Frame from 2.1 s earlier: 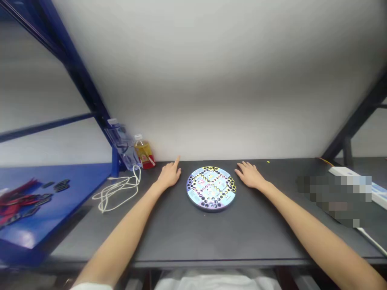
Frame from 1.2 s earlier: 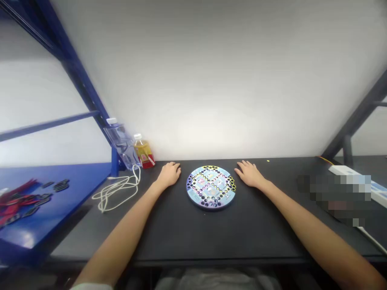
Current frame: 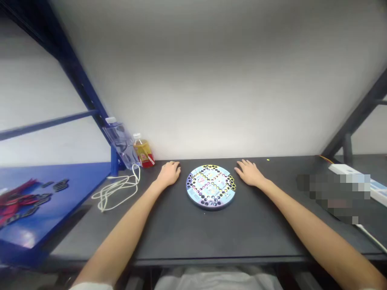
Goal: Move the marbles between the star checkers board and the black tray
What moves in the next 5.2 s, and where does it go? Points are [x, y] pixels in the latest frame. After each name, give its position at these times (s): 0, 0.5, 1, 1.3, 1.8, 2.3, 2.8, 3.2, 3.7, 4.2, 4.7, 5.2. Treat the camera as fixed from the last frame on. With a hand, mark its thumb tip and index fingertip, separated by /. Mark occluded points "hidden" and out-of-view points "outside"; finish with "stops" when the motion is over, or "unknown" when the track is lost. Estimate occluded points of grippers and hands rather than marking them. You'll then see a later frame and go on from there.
round black tray lid with printed game top: [211, 186] [210, 186] [204, 188] [205, 187] [244, 163] [248, 179] [246, 184] stops
star checkers board: hidden hidden hidden [204, 190] [204, 190] [204, 190] [198, 186] stops
handful of dark blue marbles: hidden hidden hidden hidden [219, 182] [219, 182] [219, 182] [219, 182] [208, 182] [208, 180] [208, 181] hidden
left hand: [181, 168]/[180, 163] [180, 167]/[180, 162] [180, 168]/[180, 163] [180, 168]/[180, 164] [185, 167]/[185, 170] [188, 170]/[187, 173] [183, 170]/[186, 169] [183, 169]/[186, 169] [178, 166]/[180, 167] stops
right hand: [236, 169]/[238, 162] [216, 199]/[211, 183] [204, 219]/[197, 195] [206, 214]/[198, 194] [263, 147]/[258, 149] [259, 164]/[259, 165] [255, 167]/[252, 167] [240, 167]/[238, 166] [216, 177]/[214, 178] [215, 174]/[216, 175] stops

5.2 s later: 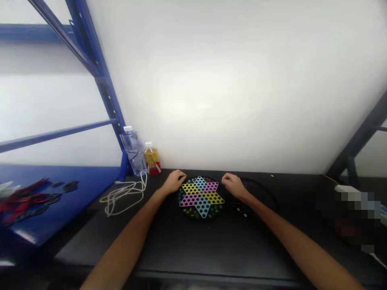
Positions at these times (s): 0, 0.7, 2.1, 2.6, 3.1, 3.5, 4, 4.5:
right hand: [222, 184]/[223, 184] [219, 193]/[218, 193] [228, 173]/[232, 184] [221, 193]/[218, 194] [227, 173]/[229, 183] [222, 193]/[220, 192] [225, 184]/[224, 185] [232, 194]/[242, 198]

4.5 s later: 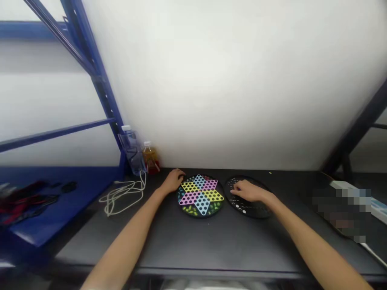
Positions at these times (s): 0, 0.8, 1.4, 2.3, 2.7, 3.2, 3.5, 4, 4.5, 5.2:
handful of green marbles: [215, 207] [215, 207] [215, 207] [220, 188] [219, 188] [227, 180] hidden hidden hidden [231, 183]
right hand: [231, 191]/[241, 195] [231, 186]/[237, 193] [225, 189]/[225, 189] [221, 190]/[221, 187] [218, 189]/[220, 191] [227, 174]/[225, 177] [221, 181]/[222, 182] [219, 183]/[221, 186] [221, 180]/[227, 185] [227, 171]/[229, 181]

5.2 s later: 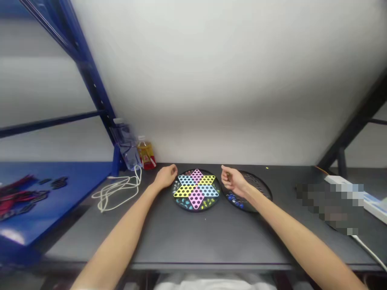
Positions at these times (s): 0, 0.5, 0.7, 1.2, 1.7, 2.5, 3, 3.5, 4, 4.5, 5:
handful of green marbles: [227, 178] hidden hidden hidden hidden hidden hidden hidden [232, 188] [232, 194] [232, 194]
right hand: [223, 166]/[226, 176] [215, 185]/[216, 186] [217, 176]/[217, 178] [215, 178]/[220, 186] [215, 183]/[215, 185] [217, 185]/[217, 185] [220, 177]/[220, 177] [235, 166]/[241, 174] [230, 175]/[234, 182] [230, 173]/[233, 180] [222, 180]/[224, 183]

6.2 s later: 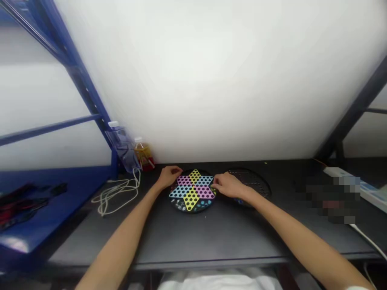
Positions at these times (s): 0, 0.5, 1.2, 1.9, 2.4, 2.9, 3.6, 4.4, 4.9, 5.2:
handful of yellow marbles: [213, 188] [214, 186] hidden hidden [223, 175] [225, 174] [228, 172] [226, 176] [225, 179] [229, 175]
right hand: [212, 184]/[216, 186] [216, 174]/[218, 177] [214, 177]/[216, 179] [211, 184]/[215, 185] [220, 166]/[219, 175] [212, 188]/[216, 190] [223, 163]/[223, 173] [212, 186]/[212, 187] [219, 169]/[223, 176] [212, 180]/[218, 183]

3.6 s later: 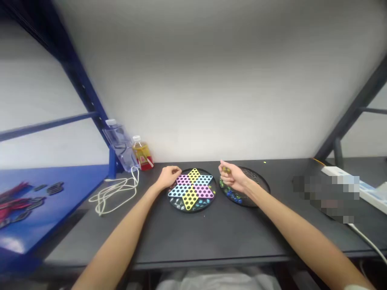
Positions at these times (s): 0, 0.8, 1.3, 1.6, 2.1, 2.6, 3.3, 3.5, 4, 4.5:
handful of yellow marbles: [227, 171] [225, 175] [224, 178] [228, 174] [235, 169] [242, 164] [232, 183] [232, 184] stops
right hand: [222, 162]/[222, 172] [210, 185]/[211, 186] [218, 169]/[222, 175] [211, 179]/[216, 182] [212, 187]/[212, 185] [240, 156]/[239, 163] [225, 173]/[232, 181] [225, 172]/[231, 181] stops

